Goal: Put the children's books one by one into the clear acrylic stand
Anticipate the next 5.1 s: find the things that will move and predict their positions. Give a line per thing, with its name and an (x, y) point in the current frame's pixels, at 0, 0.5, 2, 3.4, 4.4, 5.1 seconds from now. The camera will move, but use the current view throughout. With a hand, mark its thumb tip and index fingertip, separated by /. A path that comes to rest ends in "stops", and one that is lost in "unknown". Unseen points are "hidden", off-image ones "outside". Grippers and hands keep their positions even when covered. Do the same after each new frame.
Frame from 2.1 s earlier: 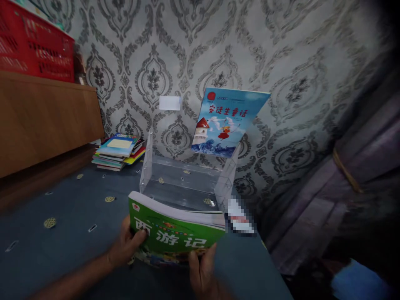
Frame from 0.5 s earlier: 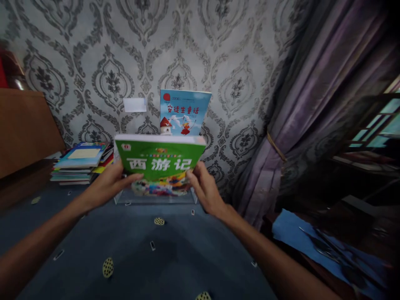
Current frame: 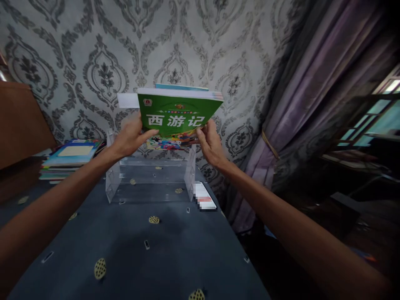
green Journey to the West book: (176, 120) (177, 130) (177, 137) stops
blue Little Carp storybook: (73, 153) (73, 153) (73, 153) (73, 153) (62, 177) (52, 263)
left hand: (156, 131)/(153, 114) (161, 135)/(161, 124) (158, 139)/(154, 145) (118, 164)/(120, 159) (63, 198)/(71, 195) outside/(59, 299)
right hand: (197, 128)/(193, 123) (195, 132)/(191, 129) (194, 137)/(193, 136) (190, 172)/(190, 166) (155, 230)/(149, 230) (155, 231)/(148, 231)

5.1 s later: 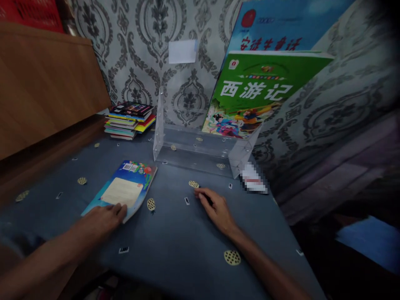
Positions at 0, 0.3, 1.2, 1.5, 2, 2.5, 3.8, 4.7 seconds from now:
blue Little Carp storybook: (123, 191) (137, 191) (185, 190) (185, 188) (185, 188) (187, 188) (181, 188) (180, 188)
right hand: (199, 194)/(192, 192) (204, 191)/(196, 189) (214, 190)/(206, 186) (215, 189)/(208, 185) (221, 187)/(214, 182) (222, 185)/(215, 179) (171, 187)/(164, 185) (180, 210)/(172, 200)

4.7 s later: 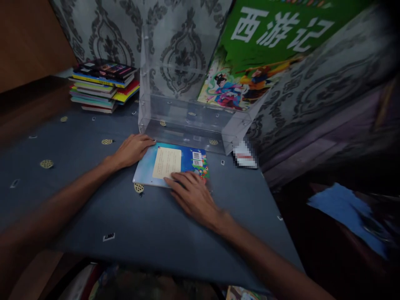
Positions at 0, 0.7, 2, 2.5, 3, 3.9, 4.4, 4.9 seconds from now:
blue Little Carp storybook: (172, 167) (180, 168) stops
left hand: (150, 147)/(158, 145) (197, 189)/(195, 177) (196, 188)/(196, 179) (198, 184)/(196, 180) (196, 183)/(197, 180) stops
right hand: (172, 191)/(163, 181) (223, 165)/(211, 179) (229, 163)/(213, 168) (237, 174)/(219, 174) (226, 186)/(216, 189) (228, 185)/(214, 185) (221, 190)/(217, 199) (219, 191)/(216, 198)

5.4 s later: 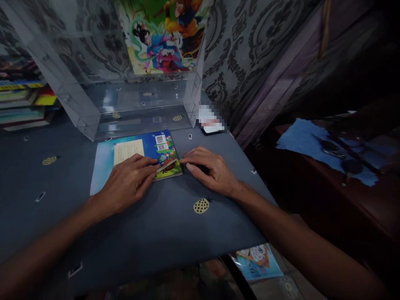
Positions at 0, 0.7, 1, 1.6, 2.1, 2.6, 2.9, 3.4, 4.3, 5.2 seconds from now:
blue Little Carp storybook: (136, 160) (138, 161) (137, 161) (135, 194) (134, 174) (134, 175) (131, 173) (129, 171) (128, 176) (125, 175)
left hand: (155, 172)/(163, 168) (133, 154)/(134, 147) (120, 149)/(119, 140) (110, 190)/(112, 173) (111, 177)/(110, 173) (109, 167)/(110, 160) (108, 161)/(110, 154) (149, 207)/(149, 188) (145, 206)/(152, 193) (147, 207)/(152, 192)
right hand: (186, 166)/(177, 166) (180, 175)/(183, 179) (181, 172)/(182, 170) (175, 165)/(167, 163) (150, 143)/(143, 139) (150, 144)/(146, 136) (150, 143)/(149, 135) (150, 143)/(150, 134) (173, 187)/(160, 194) (166, 211)/(155, 208)

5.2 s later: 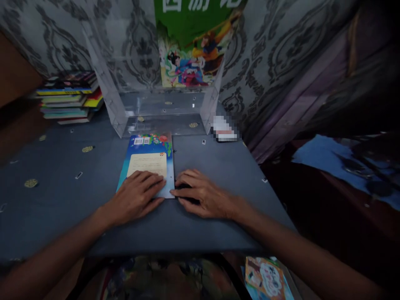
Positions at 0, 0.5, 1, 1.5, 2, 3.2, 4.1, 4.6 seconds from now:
blue Little Carp storybook: (148, 165) (146, 167) (150, 168) (149, 169) (155, 178) (171, 185) (199, 184) (174, 121)
left hand: (162, 195)/(167, 183) (160, 191)/(166, 183) (142, 168)/(144, 157) (138, 166)/(140, 154) (142, 172)/(149, 159) (132, 180)/(144, 166) (178, 194)/(178, 184) (136, 115)/(144, 131)
right hand: (178, 199)/(169, 196) (169, 155)/(162, 150) (168, 142)/(165, 137) (170, 153)/(167, 144) (180, 150)/(180, 139) (184, 162)/(178, 150) (184, 160)/(180, 152) (200, 146)/(187, 139)

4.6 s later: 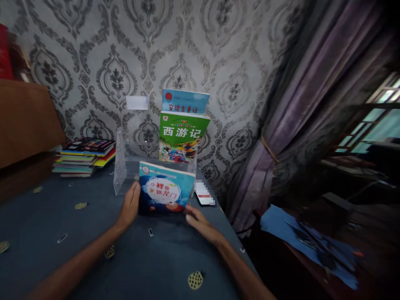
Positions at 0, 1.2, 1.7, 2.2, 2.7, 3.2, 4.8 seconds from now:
blue Little Carp storybook: (165, 190) (184, 121) (184, 128) (180, 138) (180, 139) (181, 139) (182, 136)
left hand: (140, 185)/(142, 195) (164, 123)/(162, 120) (164, 129)/(162, 130) (161, 138)/(159, 136) (162, 141)/(159, 140) (161, 142)/(159, 140) unknown
right hand: (183, 213)/(174, 204) (192, 143)/(190, 135) (192, 149)/(190, 143) (197, 146)/(195, 141) (197, 148)/(193, 142) (197, 149)/(193, 143) (152, 227)/(143, 226)

